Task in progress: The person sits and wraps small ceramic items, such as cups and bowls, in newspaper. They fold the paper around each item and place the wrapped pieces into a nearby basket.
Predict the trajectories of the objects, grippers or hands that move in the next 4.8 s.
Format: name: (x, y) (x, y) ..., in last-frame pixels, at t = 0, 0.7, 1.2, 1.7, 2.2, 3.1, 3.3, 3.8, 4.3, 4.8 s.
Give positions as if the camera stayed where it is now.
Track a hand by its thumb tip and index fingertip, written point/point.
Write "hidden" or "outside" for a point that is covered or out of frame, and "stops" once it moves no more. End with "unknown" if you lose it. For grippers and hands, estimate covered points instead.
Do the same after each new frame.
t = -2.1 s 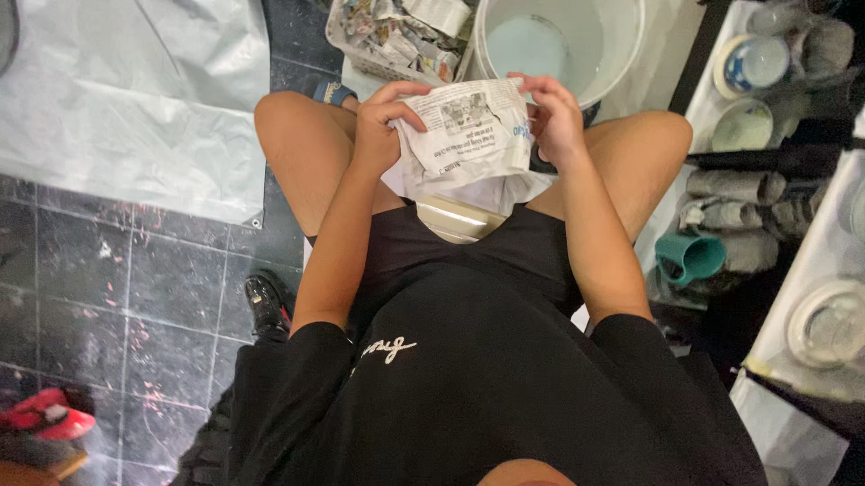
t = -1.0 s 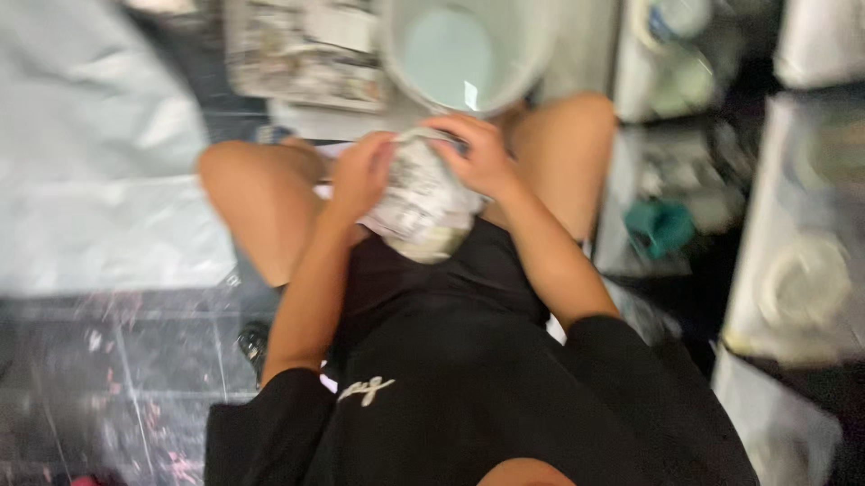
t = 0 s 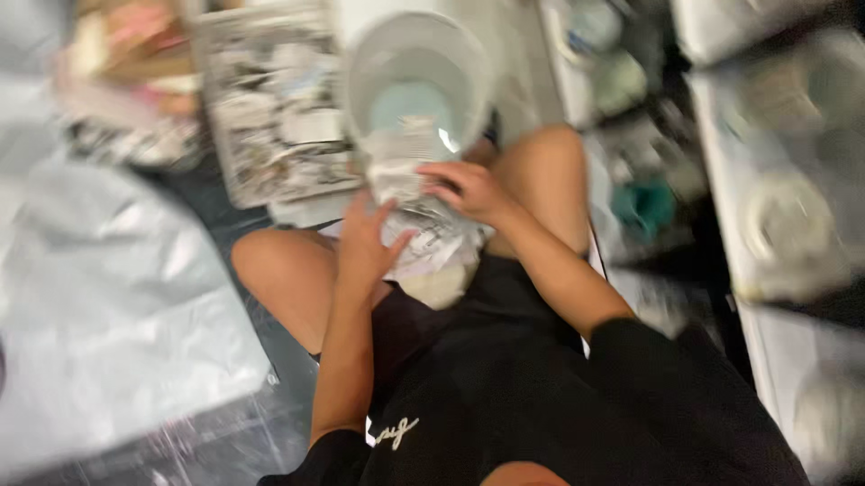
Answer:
newspaper sheet with black headline and small photo: (416, 196) (433, 224) (397, 183) (369, 212) (389, 226) (387, 218) (405, 227) (378, 184) (392, 205) (384, 207)
left hand: (414, 235)/(394, 198) (402, 215)/(401, 207) (372, 206)/(358, 185) (368, 236)/(356, 217) (347, 230)/(350, 230) (372, 218)/(367, 207) (385, 226)/(383, 213) (368, 206)/(361, 192) (369, 216)/(372, 207) (377, 212)/(363, 191)
right hand: (432, 193)/(425, 173) (462, 195)/(461, 176) (419, 197)/(410, 181) (393, 213)/(383, 201) (401, 205)/(392, 196) (397, 208)/(385, 188) (407, 196)/(399, 187) (392, 190)/(386, 183) (398, 191)/(388, 193) (403, 198)/(390, 210)

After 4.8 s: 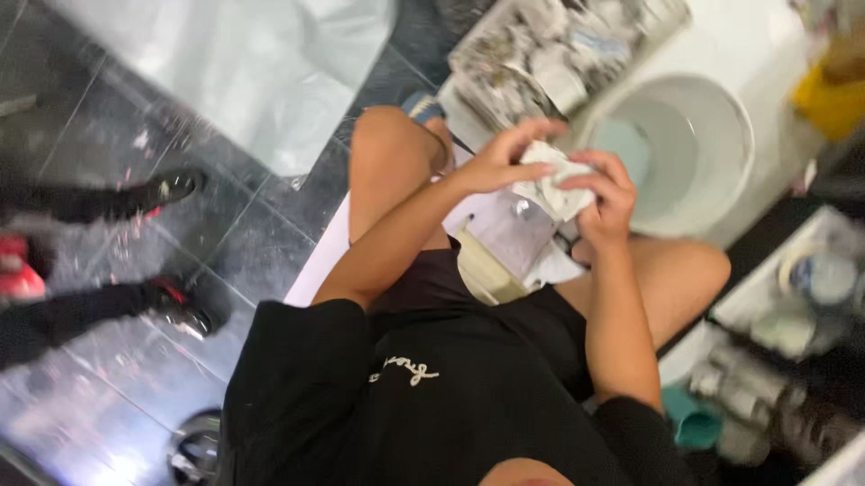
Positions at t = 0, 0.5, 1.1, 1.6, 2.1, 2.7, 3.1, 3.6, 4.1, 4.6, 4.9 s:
newspaper sheet with black headline and small photo: (557, 180) (557, 160) (560, 157) (652, 114) (553, 81) hidden hidden hidden hidden hidden hidden
newspaper sheet with large blue headline: (757, 374) (757, 374) (757, 374) (757, 374) (757, 374) (757, 374) (757, 374) (743, 373) (729, 373) (720, 311) (568, 210)
left hand: (546, 177)/(556, 150) (540, 160)/(542, 142) (537, 151)/(540, 149) (514, 128)/(522, 106) (514, 121)/(522, 104) (613, 207)/(632, 200) (618, 214)/(640, 199) (612, 218)/(640, 191) (594, 220)/(615, 212) (577, 249)/(591, 245) (551, 188)/(564, 189)
right hand: (579, 193)/(562, 189) (564, 163)/(569, 151) (573, 155)/(564, 150) (670, 138)/(678, 117) (549, 143)/(545, 119) (663, 308)/(665, 299) (688, 351)/(709, 349) (702, 342)/(708, 338) (694, 372)/(701, 370) (721, 349)/(732, 337) (608, 232)/(604, 220)

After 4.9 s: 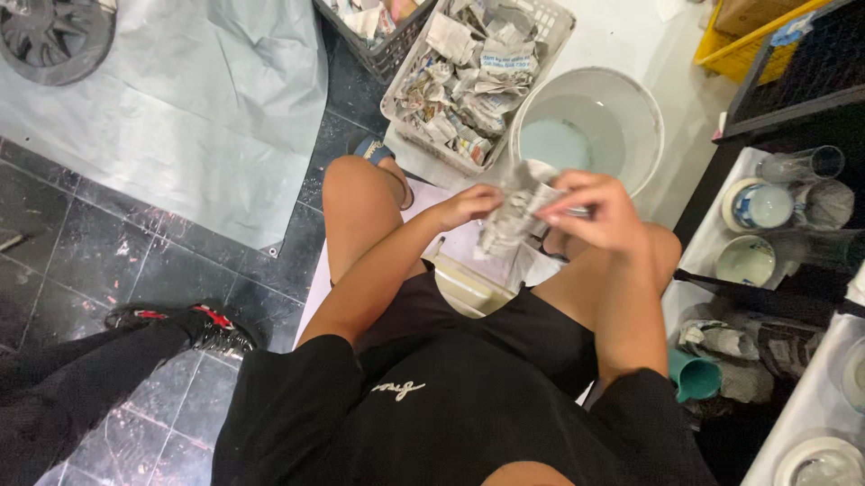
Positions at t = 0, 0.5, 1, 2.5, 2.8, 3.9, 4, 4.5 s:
newspaper sheet with large blue headline: (518, 209) (499, 155) (506, 162) (498, 181) (505, 168) (506, 162) (506, 176) (490, 159)
left hand: (502, 194)/(516, 193) (496, 167)/(501, 170) (492, 158)/(489, 171) (478, 164)/(469, 138) (474, 153)/(460, 121) (500, 171)/(498, 154) (497, 175)/(501, 160) (465, 174)/(450, 142)
right hand: (556, 219)/(548, 210) (546, 161)/(555, 134) (526, 163)/(518, 151) (533, 182)/(516, 166) (549, 170)/(523, 160) (556, 183)/(560, 155) (539, 180)/(535, 156) (526, 179)/(522, 174)

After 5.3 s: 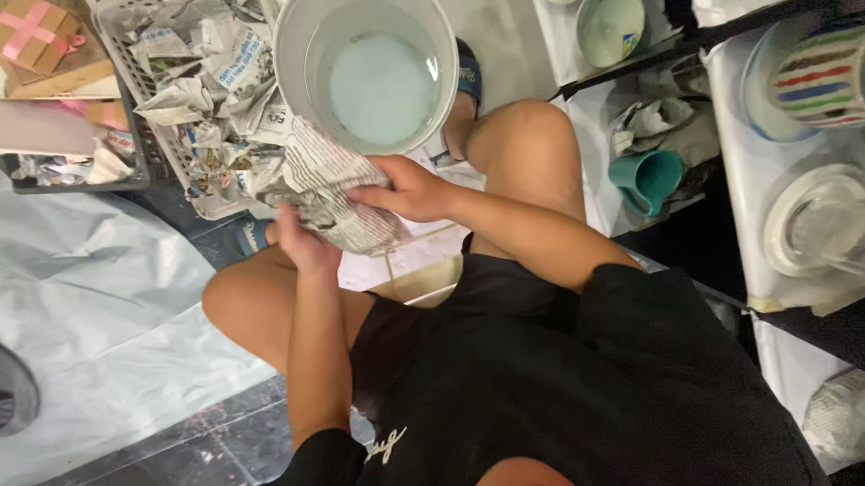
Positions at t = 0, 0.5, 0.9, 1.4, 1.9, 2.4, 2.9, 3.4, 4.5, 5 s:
newspaper sheet with large blue headline: (331, 186) (428, 177) (565, 244) (568, 223) (627, 189) (580, 199) (388, 184) (338, 194) (297, 126) (304, 144)
left hand: (276, 200)/(291, 169) (322, 164)/(346, 123) (588, 80)/(595, 9) (700, 35)/outside (686, 38)/(680, 14) (702, 29)/(680, 28) (364, 191)/(378, 179) (324, 223)/(331, 195) (263, 181)/(265, 172) (251, 188)/(249, 177)
right hand: (357, 195)/(338, 169) (492, 191)/(476, 157) (611, 249)/(574, 201) (617, 247)/(595, 198) (678, 213)/(666, 151) (653, 207)/(643, 161) (438, 173)/(427, 130) (365, 181)/(334, 117) (345, 96)/(340, 74) (356, 103)/(361, 103)

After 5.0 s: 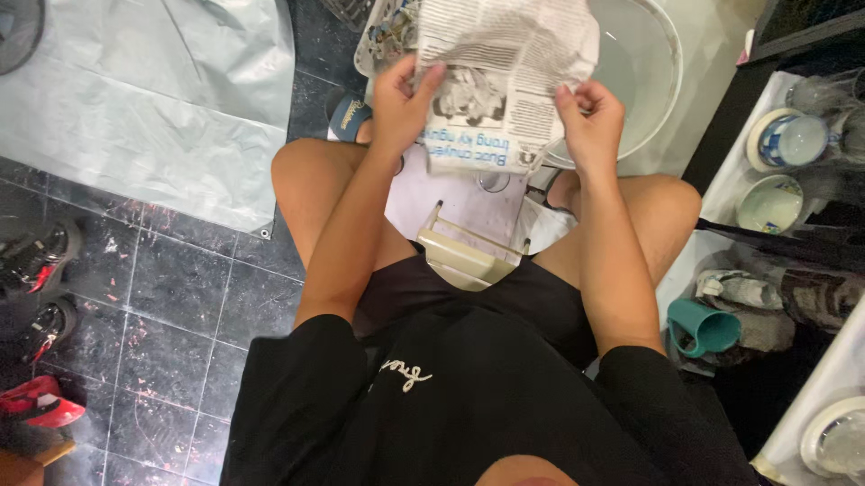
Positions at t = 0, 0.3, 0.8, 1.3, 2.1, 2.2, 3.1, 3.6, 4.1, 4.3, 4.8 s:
newspaper sheet with large blue headline: (500, 81) (481, 74) (494, 64) (491, 80) (496, 154) (491, 145) (487, 99) (509, 81) (499, 92) (497, 120) (490, 117)
left hand: (438, 72)/(442, 62) (426, 61)/(427, 52) (446, 84)/(447, 65) (436, 95)/(441, 79) (470, 113)/(483, 75) (477, 118)/(474, 65) (464, 88)/(464, 68) (470, 93)/(476, 82) (457, 93)/(463, 73) (460, 111)/(470, 89) (440, 100)/(461, 101)
right hand: (559, 92)/(557, 94) (529, 118)/(523, 115) (549, 91)/(546, 83) (558, 98)/(557, 84) (501, 137)/(504, 117) (505, 132)/(510, 117) (523, 109)/(519, 99) (543, 96)/(538, 87) (536, 100)/(537, 87) (549, 105)/(540, 101) (552, 94)/(540, 87)

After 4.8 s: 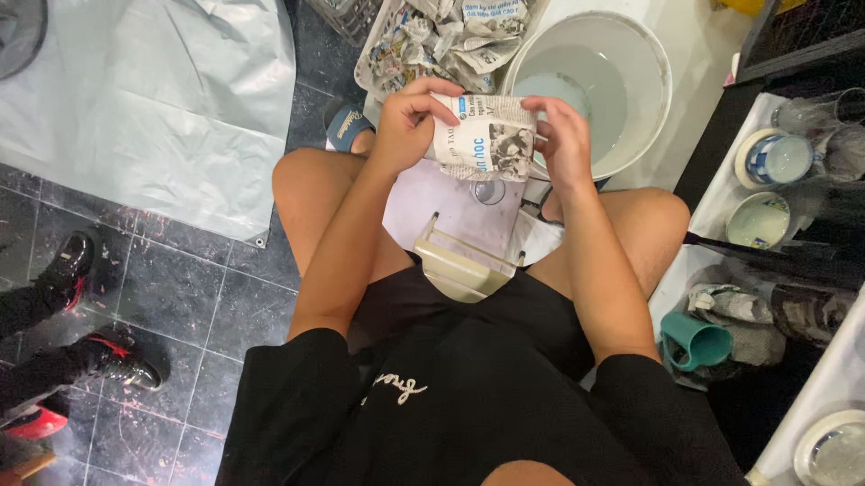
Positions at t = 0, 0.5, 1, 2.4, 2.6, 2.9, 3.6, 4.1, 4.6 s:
newspaper sheet with large blue headline: (482, 136) (491, 137) (493, 137) (479, 116) (477, 119) (466, 141) (490, 138) (492, 151) (493, 158)
left hand: (434, 118)/(455, 121) (466, 116)/(470, 104) (470, 138)/(469, 117) (458, 112)/(453, 109) (452, 117)/(455, 106) (452, 130)/(455, 114) (468, 139)/(478, 114) (481, 147)/(481, 147) (482, 147)/(478, 142)
right hand: (544, 117)/(532, 110) (518, 124)/(528, 98) (532, 115)/(533, 110) (500, 131)/(500, 113) (497, 128)/(493, 117) (505, 134)/(496, 122) (500, 134)/(516, 88) (511, 122)/(508, 116) (503, 129)/(512, 109)

